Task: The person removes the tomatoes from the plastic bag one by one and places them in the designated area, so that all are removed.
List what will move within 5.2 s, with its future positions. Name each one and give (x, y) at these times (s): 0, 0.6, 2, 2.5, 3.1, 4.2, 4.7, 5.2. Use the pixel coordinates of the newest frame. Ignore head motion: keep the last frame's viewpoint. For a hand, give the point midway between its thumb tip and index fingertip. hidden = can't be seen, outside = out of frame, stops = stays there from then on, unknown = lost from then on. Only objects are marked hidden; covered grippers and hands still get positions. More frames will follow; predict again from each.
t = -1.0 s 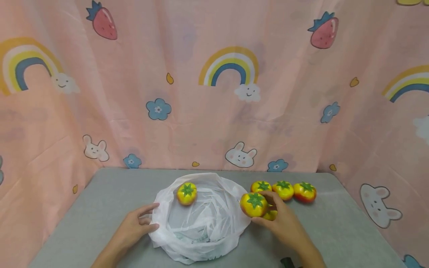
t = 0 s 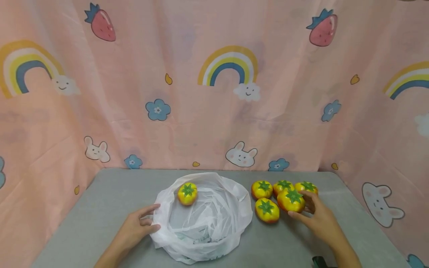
yellow-red tomato: (188, 194) (188, 194) (188, 194) (188, 194) (188, 194) (187, 196) (183, 203) (182, 206)
right hand: (298, 199) (296, 203) (296, 203) (283, 190) (224, 183) (195, 196) (188, 203) (188, 205)

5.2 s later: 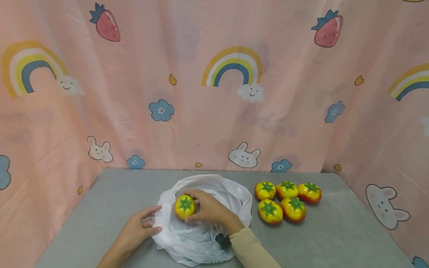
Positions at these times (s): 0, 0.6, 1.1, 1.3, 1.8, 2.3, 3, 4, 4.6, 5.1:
yellow-red tomato: (185, 206) (188, 203) (191, 203) (193, 205) (206, 215) (213, 217) (228, 215) (266, 205) (284, 205) (305, 202)
right hand: (190, 205) (193, 202) (196, 202) (198, 204) (210, 213) (217, 214) (231, 212) (270, 202) (288, 201) (309, 197)

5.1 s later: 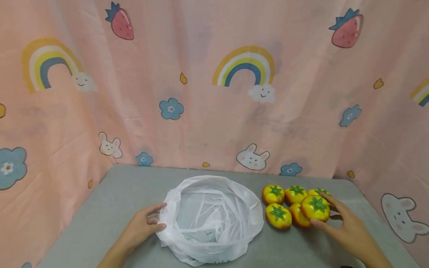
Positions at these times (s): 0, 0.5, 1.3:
yellow-red tomato: (315, 208) (332, 209) (326, 218)
right hand: (319, 203) (338, 204) (331, 213)

